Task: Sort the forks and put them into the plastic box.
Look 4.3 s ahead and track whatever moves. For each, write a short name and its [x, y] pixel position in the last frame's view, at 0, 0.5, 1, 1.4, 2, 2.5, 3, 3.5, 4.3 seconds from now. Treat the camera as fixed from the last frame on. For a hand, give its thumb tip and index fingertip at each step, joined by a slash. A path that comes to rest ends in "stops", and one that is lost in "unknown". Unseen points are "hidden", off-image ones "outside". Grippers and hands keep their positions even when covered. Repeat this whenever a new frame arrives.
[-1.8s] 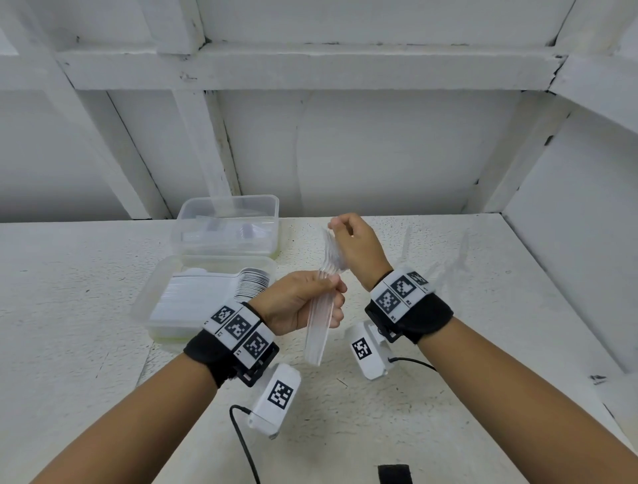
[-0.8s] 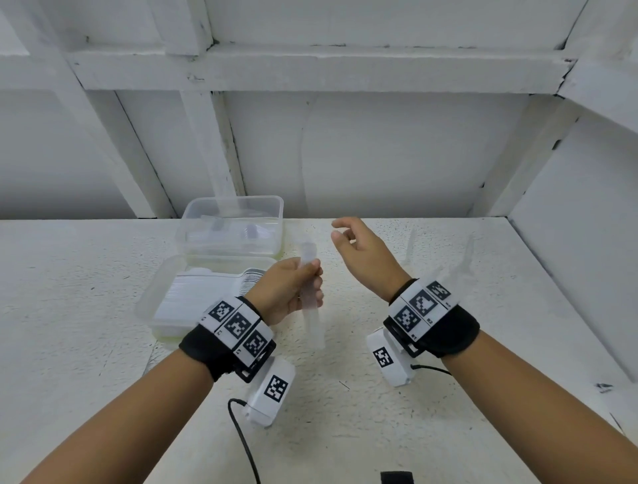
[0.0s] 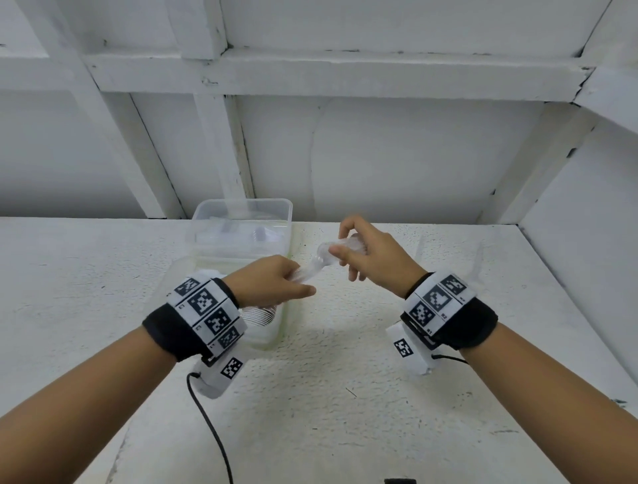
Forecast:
stack of clear plastic forks: [315, 263] [268, 257] [233, 203] [238, 216] [243, 226] [229, 219] [228, 224] [228, 224] hidden
left hand: [314, 286]/[289, 290] [271, 267]/[244, 265] [208, 212]/[210, 213] [222, 225]/[231, 229] [219, 230]/[235, 231] [198, 214]/[203, 209] [193, 224]/[202, 214] [193, 224]/[200, 213] [251, 191]/[258, 190]
right hand: [329, 245]/[337, 240] [296, 255]/[274, 245] [273, 199]/[260, 197] [263, 211]/[251, 213] [261, 223]/[254, 220] [254, 221]/[257, 225] [258, 221]/[249, 224] [251, 223]/[245, 225] [331, 216]/[324, 218]

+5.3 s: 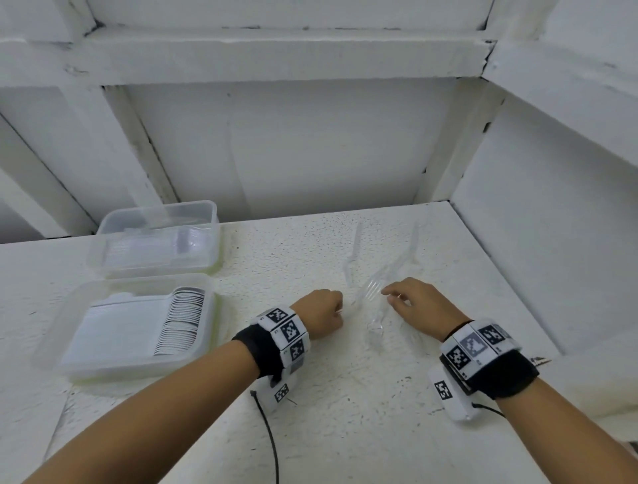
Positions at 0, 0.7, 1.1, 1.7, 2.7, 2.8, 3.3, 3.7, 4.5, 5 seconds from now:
bunch of clear plastic forks: [379, 321] [373, 326] [368, 331] [402, 264] [412, 250] [418, 251] [444, 248] [437, 247] [299, 273] [286, 290]
left hand: [336, 311]/[334, 311] [287, 237]/[291, 243] [312, 263]/[313, 270] [353, 327]/[341, 322] [308, 235]/[310, 236] [316, 234]/[315, 231] [351, 274]/[334, 274] [325, 250]/[318, 251] [287, 253]/[276, 259] [271, 278]/[278, 278]
right hand: [391, 295]/[380, 289] [386, 323]/[371, 314] [369, 332]/[370, 326] [389, 262]/[387, 255] [403, 233]/[392, 238] [411, 233]/[403, 239] [432, 267]/[457, 263] [449, 262]/[448, 258] [286, 257]/[288, 253] [270, 277]/[272, 277]

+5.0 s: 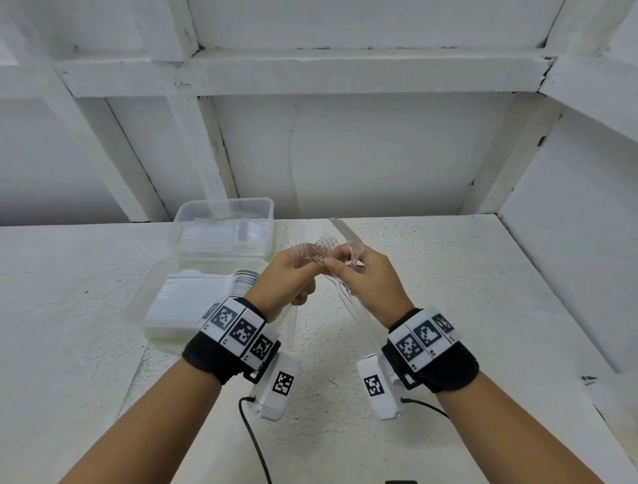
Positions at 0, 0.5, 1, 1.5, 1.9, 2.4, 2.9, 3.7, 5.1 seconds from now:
bunch of clear plastic forks: [339, 274] [337, 274] [363, 268] [339, 271] [336, 271] [365, 262] [335, 268] [325, 271] [310, 285]
left hand: [326, 263]/[332, 263] [319, 271]/[332, 265] [280, 227]/[310, 252] [314, 256]/[322, 263] [311, 256]/[322, 266] [283, 241]/[295, 260] [311, 270]/[325, 266] [308, 235]/[336, 250] [304, 248]/[313, 250]
right hand: [325, 261]/[327, 262] [325, 269]/[328, 264] [344, 237]/[346, 242] [321, 251]/[326, 255] [317, 252]/[325, 255] [348, 231]/[352, 215] [326, 244]/[330, 236] [318, 244]/[328, 237] [319, 259]/[317, 266]

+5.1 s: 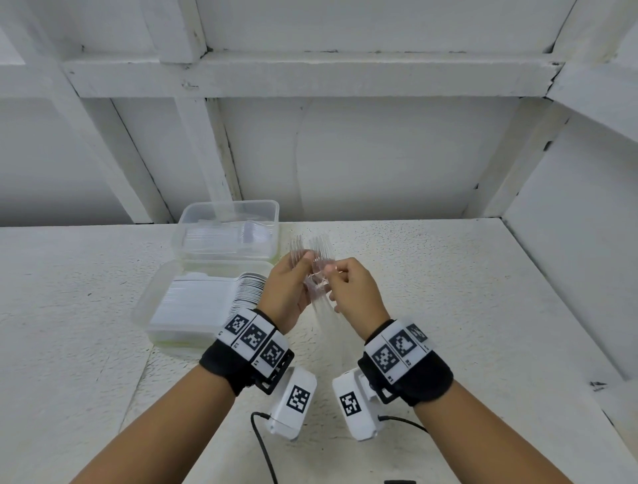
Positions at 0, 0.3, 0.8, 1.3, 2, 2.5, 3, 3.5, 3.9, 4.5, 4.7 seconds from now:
bunch of clear plastic forks: [319, 289] [321, 290] [314, 291] [335, 261] [310, 279] [305, 272] [311, 270] [310, 273] [305, 266] [245, 256] [228, 249]
left hand: [313, 252]/[322, 254] [311, 251]/[324, 252] [299, 258]/[311, 257] [298, 244]/[308, 251] [303, 243]/[317, 253] [280, 224]/[293, 236] [287, 229]/[298, 235] [289, 226]/[296, 234] [311, 252]/[321, 260] [260, 257]/[261, 268] [247, 254]/[244, 264]
right hand: [328, 263]/[326, 269] [320, 264]/[314, 271] [317, 269]/[319, 272] [334, 255]/[327, 243] [312, 263]/[311, 266] [298, 282]/[305, 288] [318, 264]/[312, 279] [315, 273]/[308, 288] [305, 267]/[296, 281] [262, 253]/[247, 226] [249, 242]/[238, 227]

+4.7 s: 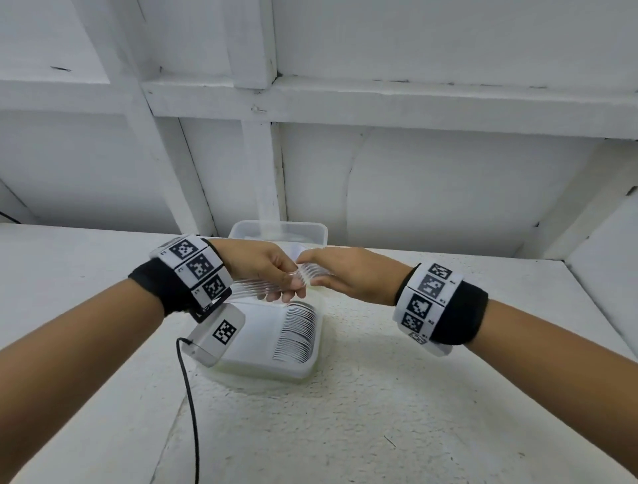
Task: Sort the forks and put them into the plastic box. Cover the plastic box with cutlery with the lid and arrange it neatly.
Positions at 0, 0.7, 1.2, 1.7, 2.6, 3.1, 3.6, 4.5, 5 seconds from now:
bunch of clear plastic forks: [286, 280] [271, 229] [273, 239] [274, 240] [276, 243] [276, 241] hidden hidden hidden
plastic box of white cutlery: [265, 334] [265, 334] [265, 334] [265, 334] [265, 334] [265, 334] [265, 334] [440, 372] [449, 381]
green-rimmed clear lid: hidden hidden hidden hidden hidden hidden [260, 366] [260, 366] [276, 354]
left hand: [307, 288]/[300, 297] [252, 228]/[255, 221] [257, 238]/[260, 233] [258, 237]/[261, 233] [257, 238]/[260, 235] [253, 236]/[258, 231] [208, 285]/[205, 288] [370, 324]/[362, 333] [299, 378]/[304, 360]
right hand: [309, 275]/[297, 257] [289, 226]/[292, 222] [286, 234]/[288, 228] [288, 236]/[288, 231] [298, 234]/[298, 240] [296, 231]/[299, 233] [310, 307]/[313, 286] [500, 355]/[499, 340] [429, 358]/[425, 340]

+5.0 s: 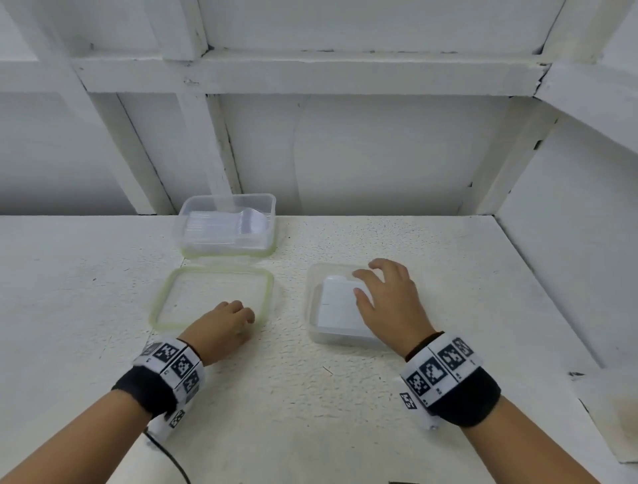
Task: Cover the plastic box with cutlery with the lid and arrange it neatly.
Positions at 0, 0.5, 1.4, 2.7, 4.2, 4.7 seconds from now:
plastic box of white cutlery: [357, 304] [357, 304] [357, 304] [357, 304] [357, 304] [392, 297]
green-rimmed clear lid: [212, 297] [253, 282] [362, 296] [366, 299] [374, 299] [392, 292]
left hand: [249, 329]/[254, 315] [244, 267]/[247, 264] [307, 264]/[308, 268] [308, 281]/[307, 281] [351, 303]/[340, 274] [336, 281]/[331, 282]
right hand: [354, 294]/[354, 281] [272, 286]/[273, 282] [423, 287]/[426, 301] [425, 288]/[423, 285] [383, 281]/[389, 255] [436, 279]/[441, 273]

